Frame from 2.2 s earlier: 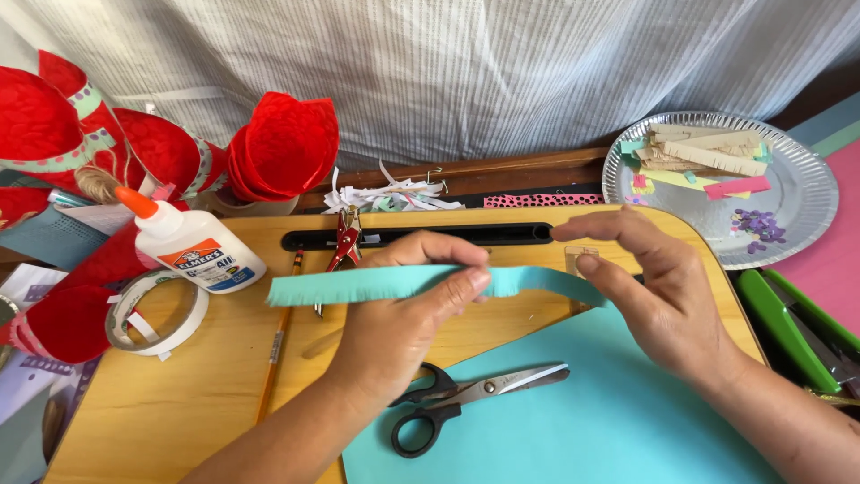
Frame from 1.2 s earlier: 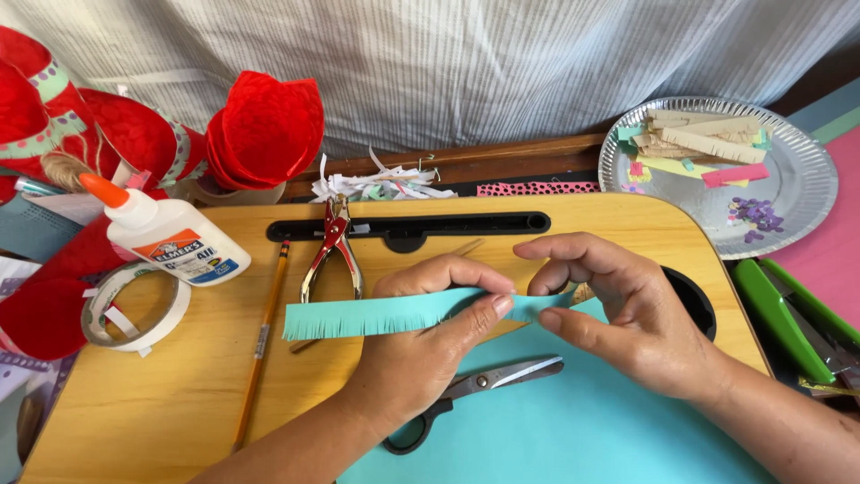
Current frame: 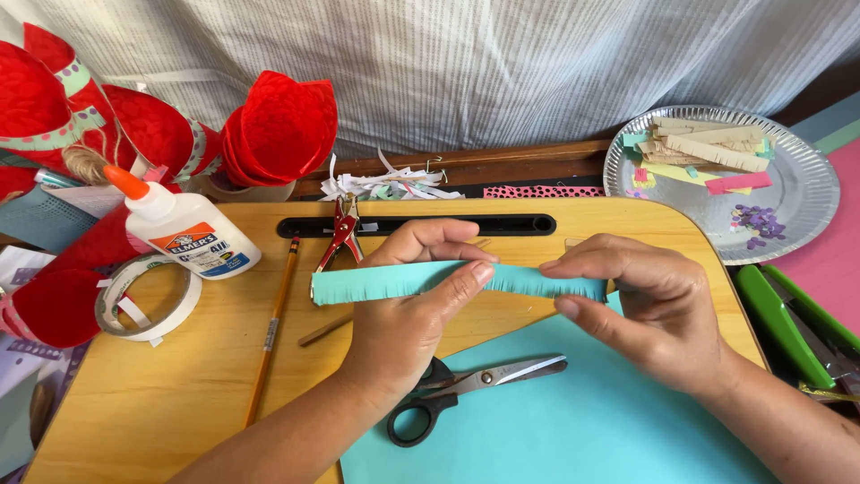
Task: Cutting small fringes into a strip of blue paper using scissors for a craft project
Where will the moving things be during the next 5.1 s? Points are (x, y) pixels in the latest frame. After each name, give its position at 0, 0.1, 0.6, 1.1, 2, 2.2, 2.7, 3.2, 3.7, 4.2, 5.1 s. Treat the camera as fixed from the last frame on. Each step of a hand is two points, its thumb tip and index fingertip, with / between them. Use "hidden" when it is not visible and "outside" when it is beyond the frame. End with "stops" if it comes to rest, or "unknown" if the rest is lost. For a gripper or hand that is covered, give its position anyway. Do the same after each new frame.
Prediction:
fringed blue paper strip: (461, 277) (458, 270) (456, 260) (480, 271) (463, 272) (457, 262) (480, 209) (528, 175) (539, 179) (540, 178) (516, 188)
black-handled scissors: (469, 383) (469, 383) (469, 383) (469, 383) (469, 383) (469, 383) (469, 383) (466, 388) (470, 380) (445, 326) (483, 309)
left hand: (486, 268)/(473, 236) (485, 273)/(471, 222) (490, 275)/(474, 234) (529, 307)/(531, 295) (509, 287)/(510, 287) (519, 292)/(512, 303) (405, 417)/(421, 414) (392, 403)/(425, 394) (395, 396)/(435, 386) (423, 400)/(435, 331) (425, 350)/(480, 293)
right hand: (559, 304)/(548, 277) (557, 303)/(546, 276) (564, 296)/(548, 251) (545, 310)/(535, 286) (546, 302)/(532, 267) (543, 312)/(541, 307) (547, 283)/(532, 248) (569, 265)/(570, 213) (578, 266)/(583, 217) (582, 265)/(583, 226) (571, 295)/(557, 261)

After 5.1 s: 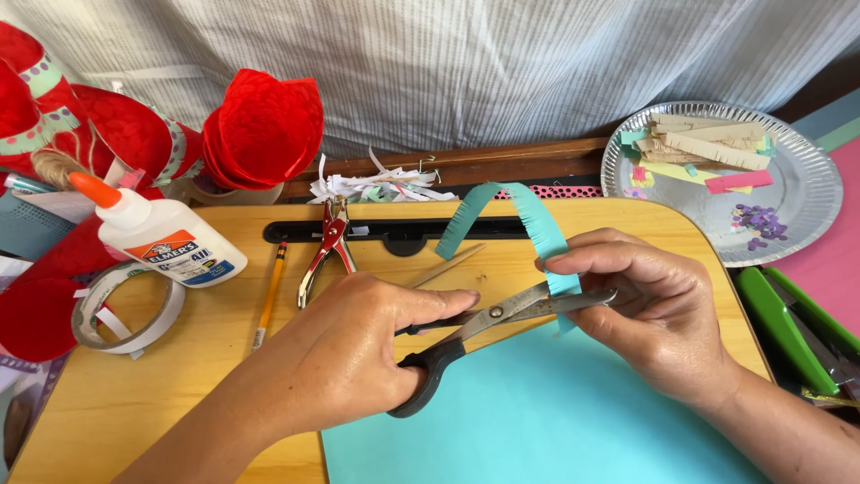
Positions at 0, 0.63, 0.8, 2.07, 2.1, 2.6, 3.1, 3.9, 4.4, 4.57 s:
black-handled scissors: (478, 323) (475, 325) (474, 325) (463, 323) (463, 324) (465, 324) (463, 324) stops
left hand: (418, 364)/(475, 302) (407, 365)/(474, 304) (411, 363)/(475, 306) (381, 361)/(463, 304) (382, 361)/(463, 303) (381, 355)/(463, 306) (379, 359)/(462, 307) (376, 359)/(460, 310) (375, 361)/(460, 314) (383, 362)/(458, 311)

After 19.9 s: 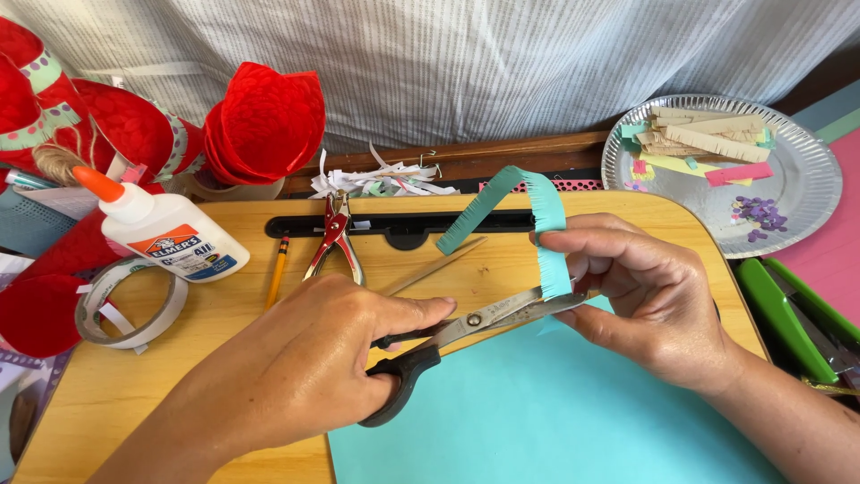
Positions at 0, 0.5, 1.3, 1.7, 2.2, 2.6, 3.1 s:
left hand: (378, 362)/(456, 306) (382, 357)/(456, 306) (377, 362)/(459, 310) (385, 361)/(460, 312) (396, 368)/(457, 305) (379, 355)/(457, 309) (378, 366)/(458, 310)

